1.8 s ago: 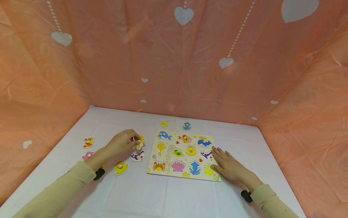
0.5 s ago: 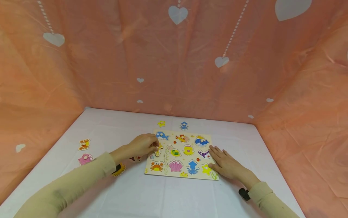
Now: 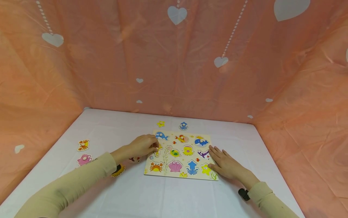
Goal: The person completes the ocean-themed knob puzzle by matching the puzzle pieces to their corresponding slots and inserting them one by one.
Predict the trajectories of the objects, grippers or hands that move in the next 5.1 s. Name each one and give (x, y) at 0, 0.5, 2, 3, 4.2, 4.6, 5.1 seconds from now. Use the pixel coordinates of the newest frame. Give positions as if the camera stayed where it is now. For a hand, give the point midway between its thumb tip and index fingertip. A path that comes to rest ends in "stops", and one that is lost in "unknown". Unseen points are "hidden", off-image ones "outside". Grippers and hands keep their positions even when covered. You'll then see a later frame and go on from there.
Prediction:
left hand: (156, 151) (156, 151) (147, 144) (110, 152) (94, 169) stops

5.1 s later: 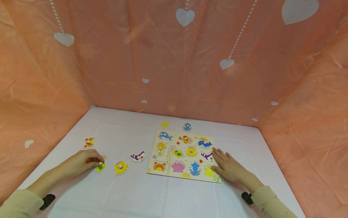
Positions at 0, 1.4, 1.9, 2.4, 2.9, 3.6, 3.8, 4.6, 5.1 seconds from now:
green and yellow turtle puzzle piece: (101, 165) (124, 151) (140, 145) (154, 144) (164, 146) (177, 149) (178, 151) (179, 153) (179, 153)
left hand: (100, 165) (120, 150) (136, 144) (150, 143) (161, 145) (174, 149) (175, 150) (176, 153) (176, 152)

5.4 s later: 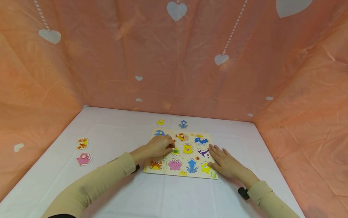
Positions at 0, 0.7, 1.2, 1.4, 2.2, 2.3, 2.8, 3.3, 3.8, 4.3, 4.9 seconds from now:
left hand: (172, 150) (172, 151) (172, 148) (170, 144) (142, 143) (136, 145) (116, 157) (112, 168) (114, 168) stops

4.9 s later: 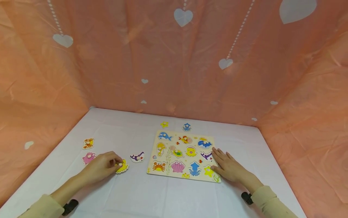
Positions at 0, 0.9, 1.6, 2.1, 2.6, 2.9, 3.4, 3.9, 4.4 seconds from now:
round yellow sea creature puzzle piece: (122, 166) (147, 155) (172, 151) (183, 149) (190, 150) stops
left hand: (120, 166) (145, 154) (171, 151) (182, 149) (189, 150) stops

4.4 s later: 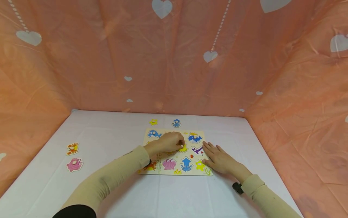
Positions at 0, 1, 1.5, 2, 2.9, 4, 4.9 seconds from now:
purple shark puzzle piece: hidden hidden hidden (126, 158) (126, 158) (126, 158) (130, 152)
left hand: (181, 147) (181, 144) (166, 140) (143, 142) (122, 160) (125, 160) (128, 155)

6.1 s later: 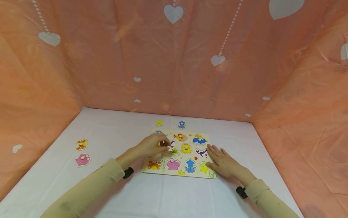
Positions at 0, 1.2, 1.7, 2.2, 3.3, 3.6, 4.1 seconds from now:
purple shark puzzle piece: (169, 146) (200, 152) stops
left hand: (168, 149) (198, 153) (202, 154) (202, 155) (203, 155) (202, 153) (193, 144)

